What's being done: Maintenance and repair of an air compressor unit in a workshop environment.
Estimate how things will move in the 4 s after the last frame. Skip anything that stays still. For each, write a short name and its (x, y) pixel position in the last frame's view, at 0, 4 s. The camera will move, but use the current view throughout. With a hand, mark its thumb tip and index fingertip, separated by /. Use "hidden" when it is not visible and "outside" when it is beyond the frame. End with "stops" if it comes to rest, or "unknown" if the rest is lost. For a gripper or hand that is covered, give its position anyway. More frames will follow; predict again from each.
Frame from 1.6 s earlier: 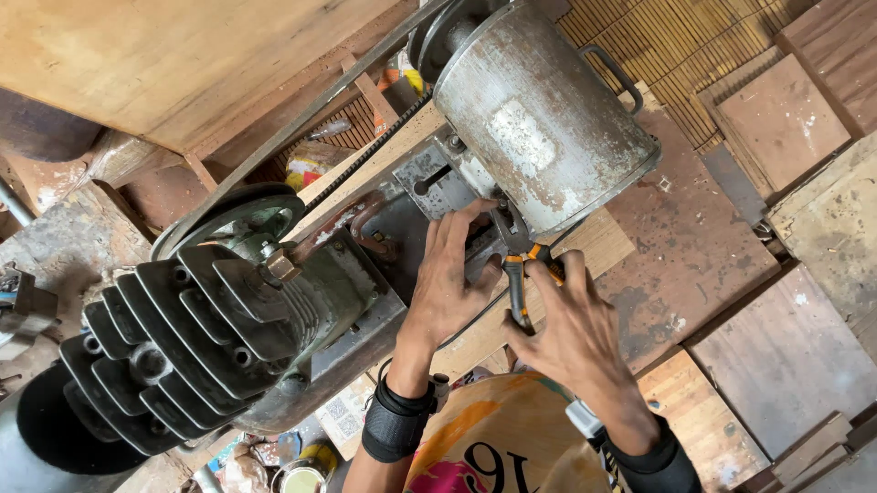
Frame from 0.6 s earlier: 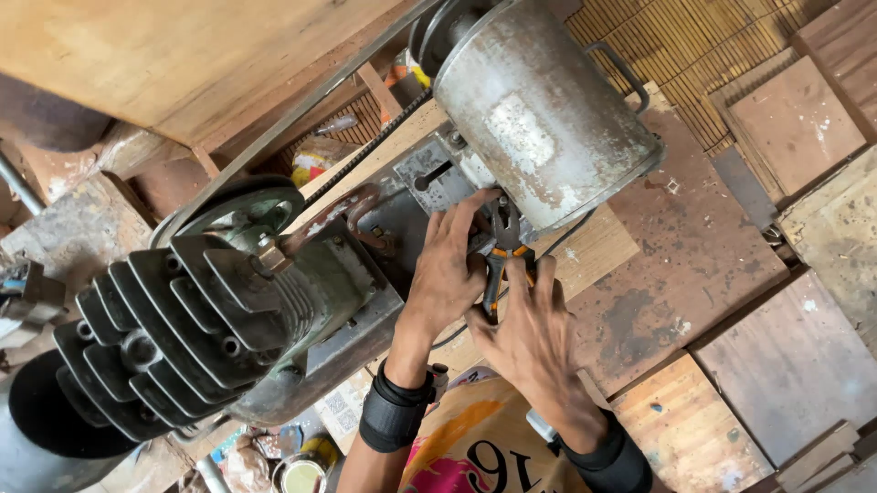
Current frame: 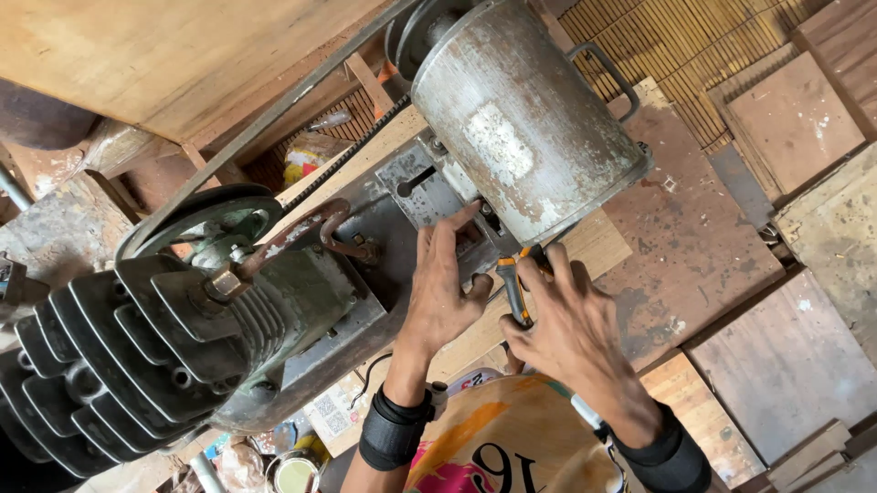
pliers with orange and black handles: (515, 263) (561, 298)
left hand: (478, 283)/(473, 206) (343, 395)/(336, 390)
right hand: (510, 327)/(526, 267) (590, 357)/(578, 337)

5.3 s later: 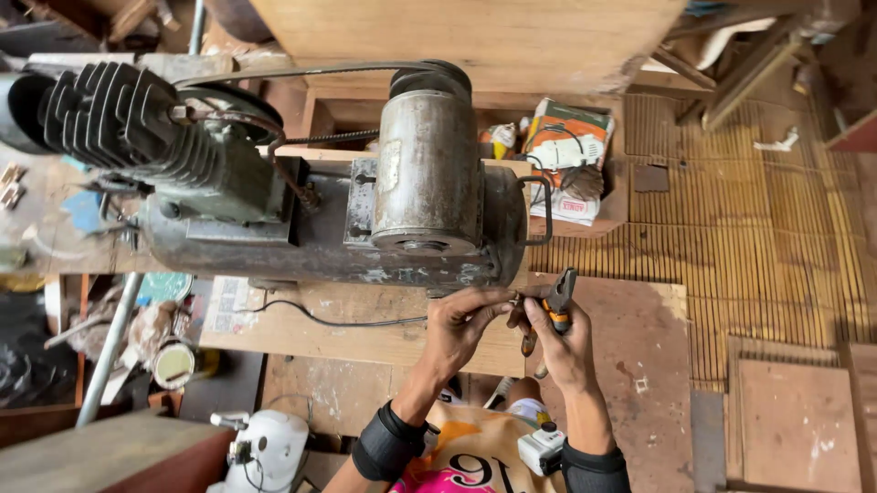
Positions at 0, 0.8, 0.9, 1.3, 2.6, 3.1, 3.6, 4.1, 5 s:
pliers with orange and black handles: (556, 310) (544, 248) (533, 225) (498, 219) (489, 216) (484, 221) (484, 221) (486, 227) (490, 227)
left hand: (505, 306)/(509, 293) (507, 295)/(514, 271) (498, 285)/(495, 270) (447, 259)/(457, 259) (447, 239)/(455, 245) stops
right hand: (529, 303)/(521, 296) (520, 259)/(519, 265) (507, 236)/(507, 245) (473, 223)/(475, 233) (465, 229)/(464, 217) (465, 230)/(468, 213) (460, 236)/(461, 216) (464, 238)/(464, 218) (466, 239)/(467, 224)

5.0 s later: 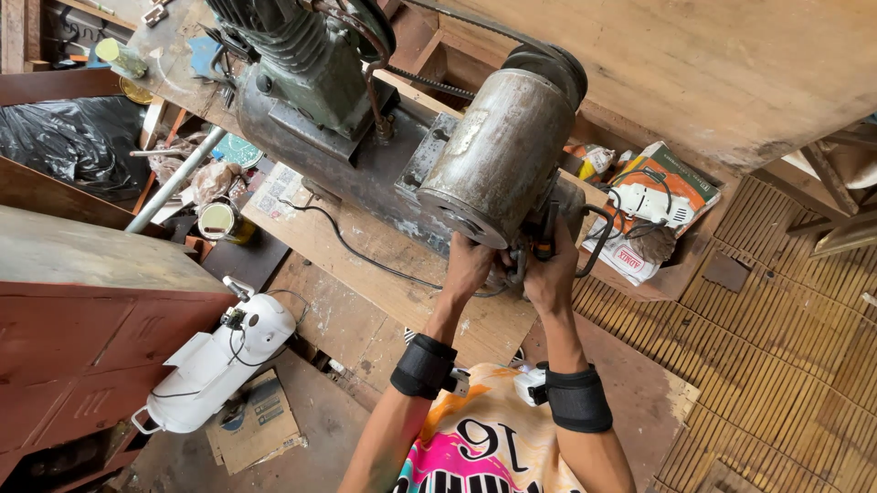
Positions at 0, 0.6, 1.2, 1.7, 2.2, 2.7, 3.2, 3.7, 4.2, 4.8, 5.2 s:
pliers with orange and black handles: (544, 236) (547, 239) (541, 239) (537, 234) (539, 229) (540, 233) (559, 234) (612, 263) (611, 257) (579, 279) (557, 310)
black power cable: (370, 262) (370, 262) (370, 262) (370, 262) (370, 262) (370, 262) (370, 262) (370, 262) (454, 282) (401, 294) (428, 334)
left hand: (498, 231)/(506, 241) (499, 229)/(505, 241) (497, 230)/(503, 241) (495, 233)/(503, 243) (494, 237)/(502, 245) (494, 232)/(500, 242) (495, 235)/(503, 242) (491, 249)/(496, 246) (472, 318)/(465, 305) (478, 322)/(473, 322) (535, 367)/(529, 359)
right hand: (515, 235)/(524, 221) (522, 236)/(531, 227) (517, 233)/(525, 223) (504, 232)/(518, 216) (515, 227)/(526, 216) (513, 231)/(522, 222) (530, 242)/(567, 216) (611, 275)/(613, 246) (610, 280)/(607, 259) (569, 295)/(585, 264) (541, 323)/(542, 313)

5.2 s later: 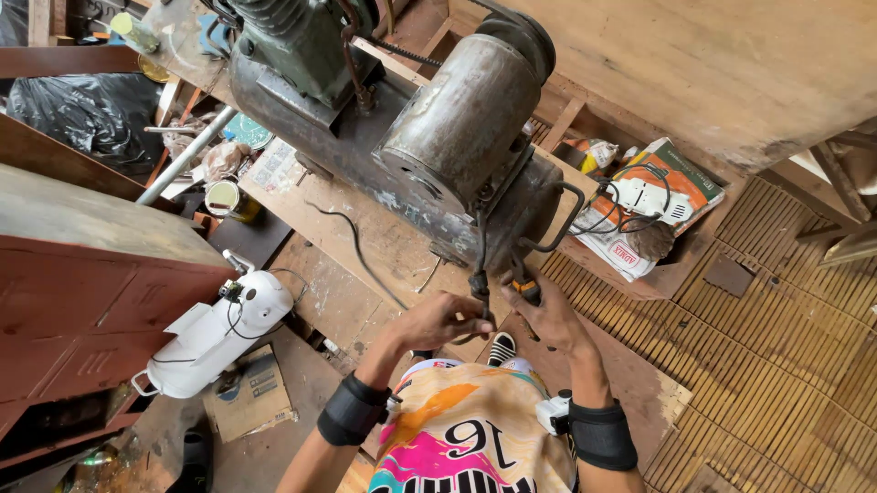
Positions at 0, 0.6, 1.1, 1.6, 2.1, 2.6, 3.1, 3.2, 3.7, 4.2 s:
pliers with orange and black handles: (522, 282) (575, 375) (651, 423) outside outside (687, 413) (618, 280) (620, 267) (602, 270) (588, 283)
black power cable: (404, 307) (613, 346) (733, 413) (652, 492) outside (682, 480) (662, 367) (670, 359) (656, 374) (594, 411)
left hand: (490, 332)/(488, 327) (608, 355)/(618, 343) (513, 370)/(546, 337) (407, 354)/(430, 348) (394, 342)/(414, 337) (410, 298)/(427, 294) (365, 205)/(376, 191) (353, 183)/(360, 170) (370, 135)/(383, 114) (377, 118)/(396, 122)
right hand: (504, 293)/(508, 286) (564, 395)/(554, 373) (631, 396)/(643, 397) outside (631, 457)/(651, 474) (673, 371)/(684, 382) (599, 249)/(607, 253) (602, 241)/(608, 244) (593, 242)/(596, 247) (592, 253)/(596, 261)

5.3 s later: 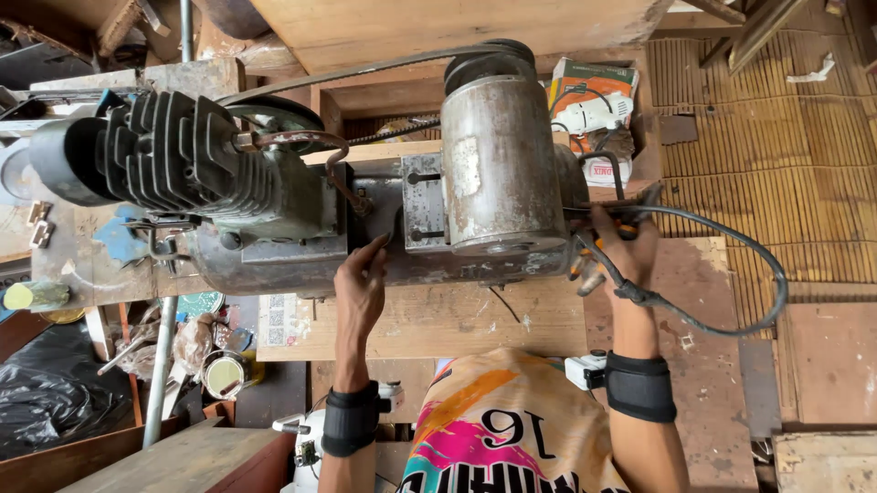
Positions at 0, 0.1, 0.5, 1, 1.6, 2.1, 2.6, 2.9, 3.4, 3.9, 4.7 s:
pliers with orange and black handles: (614, 230) (606, 231) (587, 305) (624, 303) (595, 251) (588, 259) (584, 241) (589, 242) (591, 249) (590, 253) (599, 280)
black power cable: (778, 274) (761, 272) (371, 267) (339, 297) (319, 287) (315, 286) (321, 273) (348, 263) (350, 282) (383, 340) (383, 340)
left hand: (383, 253)/(387, 237) (371, 270)/(374, 255) (311, 321)/(315, 303) (218, 367)/(220, 355) (159, 400)/(160, 393) (146, 425)/(144, 419) (182, 378)/(174, 373) (274, 354)/(268, 350) (364, 349)/(355, 344) (467, 335)/(459, 317) (611, 313)/(600, 328)
right hand: (594, 208)/(597, 208) (582, 211)/(593, 207) (561, 264)/(566, 271) (592, 304)/(605, 300) (580, 247)/(589, 240) (570, 250)/(582, 241) (563, 229)/(572, 223) (567, 233)/(578, 222) (570, 247)/(579, 225) (591, 261)/(584, 240) (611, 268)/(599, 241)

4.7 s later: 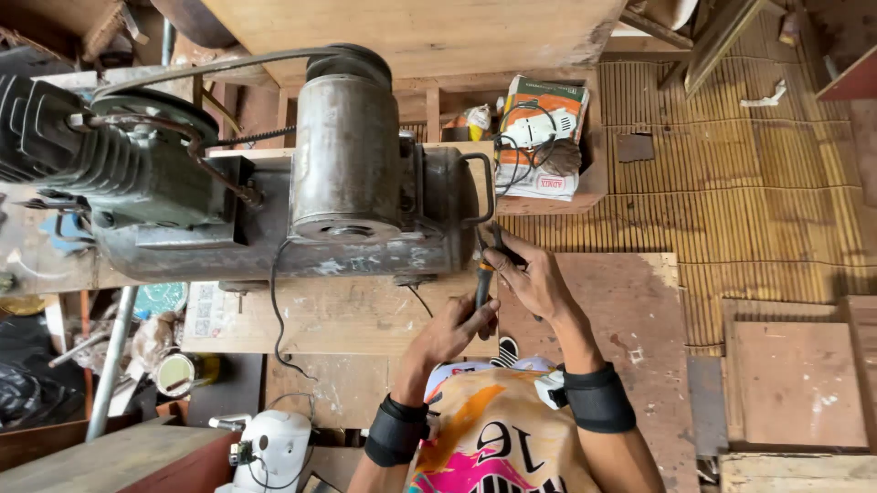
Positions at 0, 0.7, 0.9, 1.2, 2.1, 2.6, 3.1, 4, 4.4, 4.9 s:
pliers with orange and black handles: (485, 271) (494, 239) (505, 215) (492, 178) (456, 215) (451, 214) (453, 245) (466, 227) (460, 220) (463, 241)
left hand: (496, 306)/(490, 322) (494, 304)/(494, 269) (449, 293)/(451, 282) (400, 282)/(396, 278) (441, 280)/(431, 283) (437, 265)/(432, 255) (440, 253)/(436, 260) (436, 253)/(430, 259) (438, 258)/(428, 265) (438, 265)/(428, 260)
right hand: (487, 257)/(488, 233) (488, 279)/(502, 256) (504, 270)/(504, 220) (516, 225)/(510, 195) (506, 231)/(462, 211) (504, 225)/(460, 213) (485, 288)/(464, 243) (502, 262)/(474, 221) (506, 241)/(468, 216) (497, 277)/(469, 237)

